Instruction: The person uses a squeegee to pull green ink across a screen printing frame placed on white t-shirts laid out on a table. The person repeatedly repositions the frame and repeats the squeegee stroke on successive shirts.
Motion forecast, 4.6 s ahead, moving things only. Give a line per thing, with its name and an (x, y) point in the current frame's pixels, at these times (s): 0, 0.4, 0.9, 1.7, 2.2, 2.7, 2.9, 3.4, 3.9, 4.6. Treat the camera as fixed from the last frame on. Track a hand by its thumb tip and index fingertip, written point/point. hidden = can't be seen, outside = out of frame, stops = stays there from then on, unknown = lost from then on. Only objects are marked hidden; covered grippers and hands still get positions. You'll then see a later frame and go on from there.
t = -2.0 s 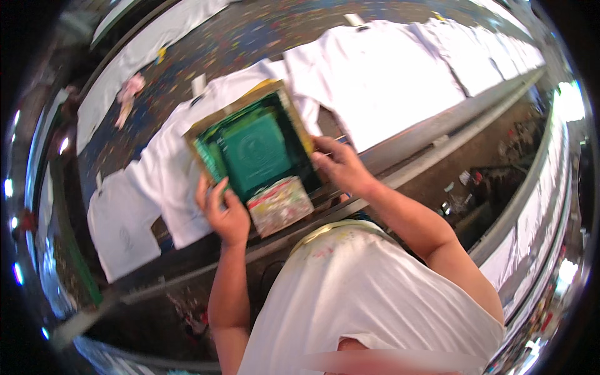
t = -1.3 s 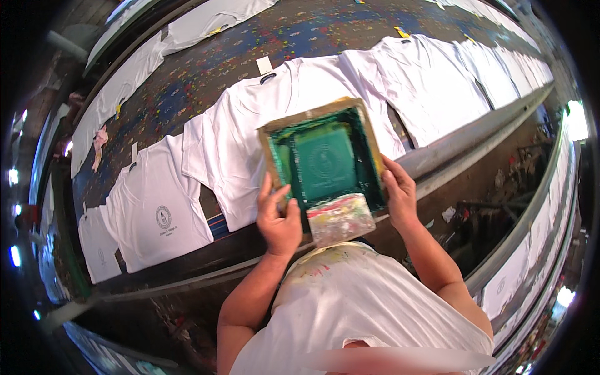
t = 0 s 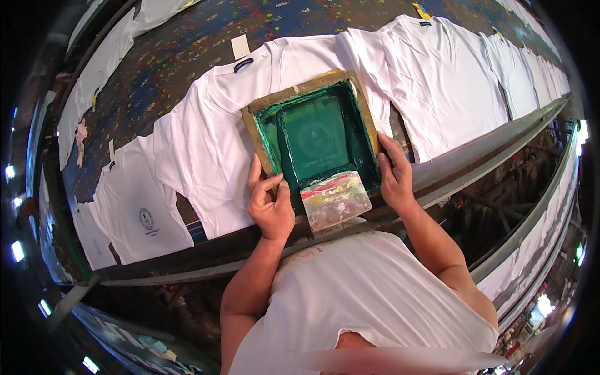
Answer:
paint-stained squeegee: (336, 201) (334, 200) (333, 199) (327, 153) (305, 129) (318, 173) (300, 109) (325, 176) (316, 157) (333, 200)
left hand: (282, 184)/(281, 176) (281, 184)/(280, 180) (279, 177)/(263, 158) (265, 148)/(270, 92) (258, 152)/(262, 97) (259, 155)/(262, 100) (261, 154)/(265, 100) (264, 154)/(268, 100) (265, 146)/(267, 97) (273, 161)/(261, 143)
right hand: (379, 155)/(378, 134) (379, 154)/(377, 134) (378, 161)/(379, 140) (348, 150)/(336, 144) (335, 136)/(311, 124) (350, 162)/(328, 157) (335, 115)/(310, 106) (359, 167)/(338, 161) (354, 159)/(323, 152) (351, 209)/(345, 190)

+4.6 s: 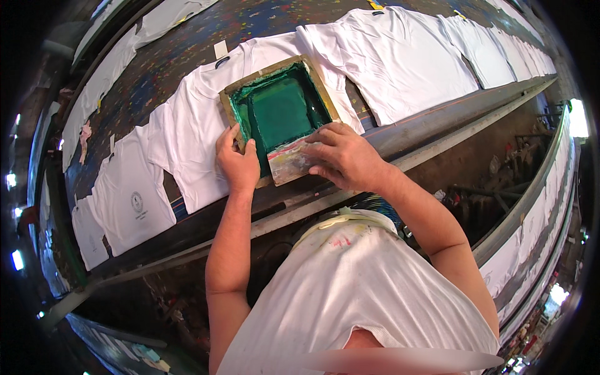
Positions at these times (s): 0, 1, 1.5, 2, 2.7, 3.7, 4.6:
wooden screen printing frame with green ink: (282, 117) (401, 80) (447, 82) (428, 70) (426, 72) (434, 67) (427, 73)
paint-stained squeegee: (296, 160) (419, 127) (464, 117) (447, 104) (447, 105) (454, 97) (435, 61)
left hand: (249, 142)/(238, 126) (371, 107)/(370, 95) (431, 100)/(433, 91) (411, 91)/(413, 85) (410, 93)/(411, 87) (409, 86)/(402, 69) (395, 67)/(396, 38)
right hand: (316, 170)/(306, 150) (443, 95)/(436, 83) (478, 96)/(472, 86) (459, 87)/(456, 72) (459, 86)/(455, 73) (468, 85)/(466, 73) (447, 61)/(438, 54)

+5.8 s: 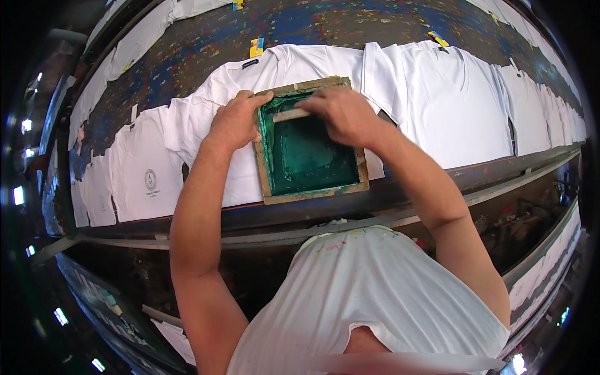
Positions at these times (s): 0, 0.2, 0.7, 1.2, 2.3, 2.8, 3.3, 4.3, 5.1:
wooden screen printing frame with green ink: (310, 142) (309, 141) (311, 145) (309, 141) (371, 153) (445, 214) (467, 191) (500, 170) (514, 154)
paint-stained squeegee: (298, 113) (310, 162) (299, 99) (308, 172) (372, 209) (418, 258) (449, 238) (490, 216) (514, 193)
left hand: (257, 138)/(270, 95) (257, 142)/(272, 96) (258, 139)/(272, 96) (258, 135)/(265, 92) (324, 171)/(324, 152) (415, 219)/(405, 174) (449, 208)/(440, 166) (490, 186)/(476, 141) (498, 163)/(498, 136)
right hand: (326, 119)/(303, 107) (330, 174)/(309, 160) (329, 105)/(307, 92) (331, 182)/(307, 168) (435, 172)/(429, 154) (468, 250)/(470, 233) (487, 223)/(490, 206) (520, 205)/(519, 191) (533, 175)/(528, 163)

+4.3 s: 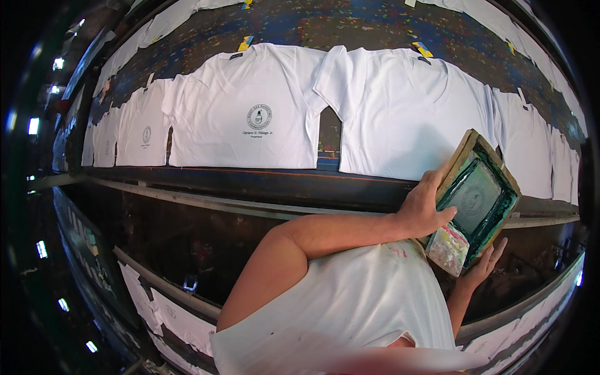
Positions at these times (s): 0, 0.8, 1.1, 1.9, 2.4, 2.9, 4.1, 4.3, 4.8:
wooden screen printing frame with green ink: (472, 200) (497, 188) (457, 158) (447, 152) (446, 152) (453, 150) (453, 156) stops
paint-stained squeegee: (447, 248) (488, 231) (458, 203) (450, 197) (448, 196) (456, 193) (457, 148) (454, 174) (458, 128)
left hand: (450, 212)/(440, 157) (470, 191)/(474, 159) (425, 170)/(429, 151) (416, 166)/(420, 160) (412, 165)/(416, 161) (415, 164)/(416, 146) (414, 136)/(433, 102) (416, 134)/(434, 103) (414, 131)/(432, 100)
right hand: (493, 247)/(497, 233) (519, 219)/(517, 205) (489, 190)/(490, 175) (479, 186)/(482, 170) (477, 186)/(481, 169) (483, 189)/(487, 173) (473, 162)/(464, 143) (468, 186)/(461, 171) (474, 139)/(468, 128)

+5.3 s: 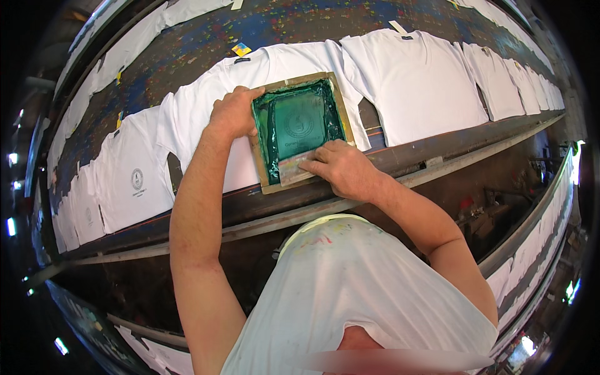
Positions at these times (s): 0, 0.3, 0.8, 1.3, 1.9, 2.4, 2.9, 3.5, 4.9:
wooden screen printing frame with green ink: (301, 130) (300, 133) (299, 133) (300, 131) (314, 119) (450, 110) (446, 99) (441, 99) (449, 95)
paint-stained squeegee: (304, 167) (290, 106) (300, 146) (308, 174) (326, 178) (461, 151) (461, 137) (459, 135) (467, 126)
left hand: (250, 131)/(261, 91) (249, 134)/(258, 93) (248, 130)/(256, 93) (265, 158)/(259, 137) (269, 157)/(271, 143) (429, 127)/(432, 115) (430, 119)/(434, 113) (426, 118)/(430, 113) (423, 109)/(419, 93)
right hand: (325, 173)/(306, 163) (316, 107)/(299, 100) (325, 153)/(302, 142) (327, 189)/(318, 169) (367, 135)/(361, 118) (481, 127)/(473, 118) (475, 119)/(472, 107) (472, 118)/(469, 105) (478, 122)/(478, 107)

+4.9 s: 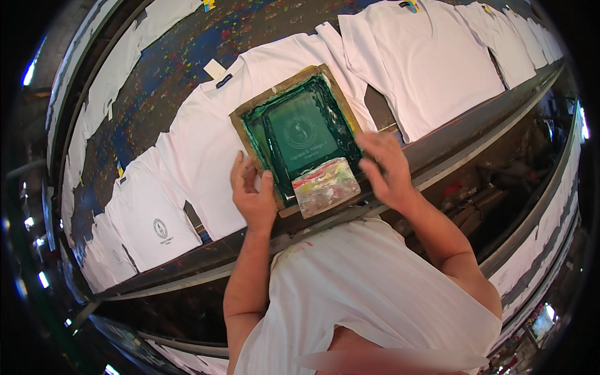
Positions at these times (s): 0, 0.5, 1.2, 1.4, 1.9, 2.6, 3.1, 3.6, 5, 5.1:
wooden screen printing frame with green ink: (300, 139) (308, 138) (310, 137) (302, 136) (299, 135) (307, 138) (306, 140) (302, 137) (474, 91) (478, 91)
paint-stained squeegee: (325, 187) (315, 174) (287, 115) (300, 150) (301, 151) (315, 170) (299, 137) (322, 186) (488, 133) (492, 129)
left hand: (266, 172)/(252, 155) (256, 146)/(256, 102) (252, 146)/(252, 102) (249, 146)/(249, 103) (244, 151)/(245, 104) (253, 151)/(252, 105) (251, 148)/(241, 108) (272, 171)/(255, 155) (457, 114)/(459, 100) (462, 112)/(463, 100)
right hand: (363, 163)/(356, 142) (349, 175)/(328, 168) (315, 113)/(293, 109) (323, 153)/(310, 146) (328, 140)/(312, 137) (343, 157)/(322, 154) (331, 132)/(303, 129) (343, 194)/(325, 185) (502, 103)/(495, 92) (506, 101)/(499, 91)

